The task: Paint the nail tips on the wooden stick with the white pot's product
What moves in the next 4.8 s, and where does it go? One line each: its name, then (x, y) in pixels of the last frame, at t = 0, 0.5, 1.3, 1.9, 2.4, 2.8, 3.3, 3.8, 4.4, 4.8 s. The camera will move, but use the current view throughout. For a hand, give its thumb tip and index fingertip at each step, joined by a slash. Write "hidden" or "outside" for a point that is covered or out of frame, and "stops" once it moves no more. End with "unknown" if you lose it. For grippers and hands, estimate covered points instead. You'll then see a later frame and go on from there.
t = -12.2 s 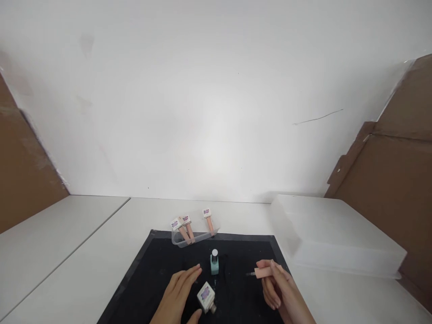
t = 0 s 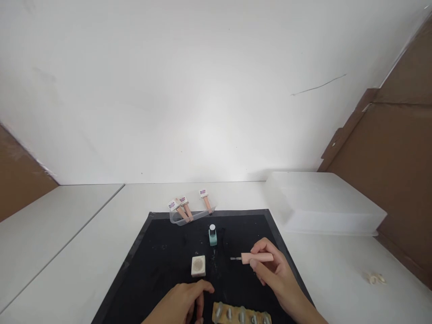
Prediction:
pink-handled polish brush cap: (254, 257) (244, 274) (238, 284) (241, 283) (241, 281) (238, 288) (239, 291) (240, 290) (240, 292) (242, 284)
left hand: (197, 322)/(216, 299) (211, 319)/(222, 306) (214, 314)/(222, 305) stops
right hand: (250, 257)/(254, 259) (238, 268)/(243, 277) (229, 289)/(238, 297) (232, 282)/(241, 295) (232, 281)/(239, 290) (230, 290)/(236, 294) (231, 295)/(238, 299) (232, 291)/(239, 298) (230, 297)/(238, 303) (233, 287)/(240, 295)

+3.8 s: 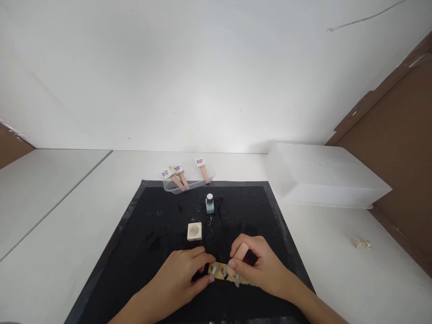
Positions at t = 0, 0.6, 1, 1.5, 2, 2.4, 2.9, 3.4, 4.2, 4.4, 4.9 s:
pink-handled polish brush cap: (237, 258) (236, 260) (238, 252) (239, 250) (237, 251) (236, 257) (235, 257) (235, 259) (236, 249) (237, 257) (240, 247)
right hand: (228, 259)/(236, 266) (226, 265)/(234, 270) (229, 255)/(236, 262) (230, 251)/(236, 259) (228, 251)/(235, 259) (226, 260)/(232, 265) (226, 263)/(232, 266) (226, 263)/(233, 268) (227, 252)/(231, 257) (225, 260)/(232, 266) (230, 247)/(235, 253)

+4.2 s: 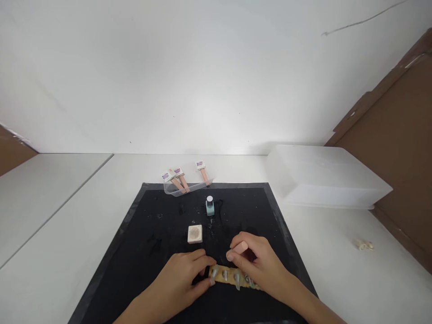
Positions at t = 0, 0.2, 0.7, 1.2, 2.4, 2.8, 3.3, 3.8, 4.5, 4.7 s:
white square polish pot with purple label: (195, 234) (195, 234) (195, 234) (195, 234) (194, 236) (195, 241) (199, 246) (198, 254) (196, 266) (197, 265)
pink-handled polish brush cap: (237, 251) (238, 259) (241, 249) (243, 250) (233, 254) (236, 260) (234, 263) (229, 270) stops
left hand: (209, 278)/(217, 270) (208, 277)/(217, 268) (208, 279)/(219, 265) (202, 263)/(211, 261) (197, 240)/(203, 230) (191, 241)/(206, 230) (195, 247)/(209, 233) (201, 272)/(205, 249) (203, 280)/(194, 263) (202, 280)/(197, 262)
right hand: (228, 254)/(233, 259) (226, 262)/(234, 268) (231, 249)/(236, 255) (233, 248)/(238, 258) (236, 262)/(224, 251) (239, 267)/(228, 255) (236, 271)/(225, 259) (229, 273)/(212, 265) (226, 278)/(214, 277) (228, 280)/(215, 272)

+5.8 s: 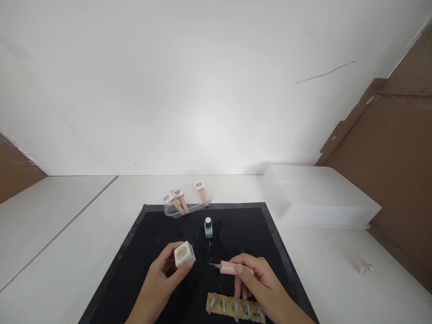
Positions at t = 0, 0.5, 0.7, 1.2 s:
white square polish pot with purple label: (184, 255) (188, 254) (192, 257) (193, 260)
left hand: (194, 258)/(190, 250) (192, 261)/(192, 246) (193, 264)/(191, 249) (191, 266)/(194, 250)

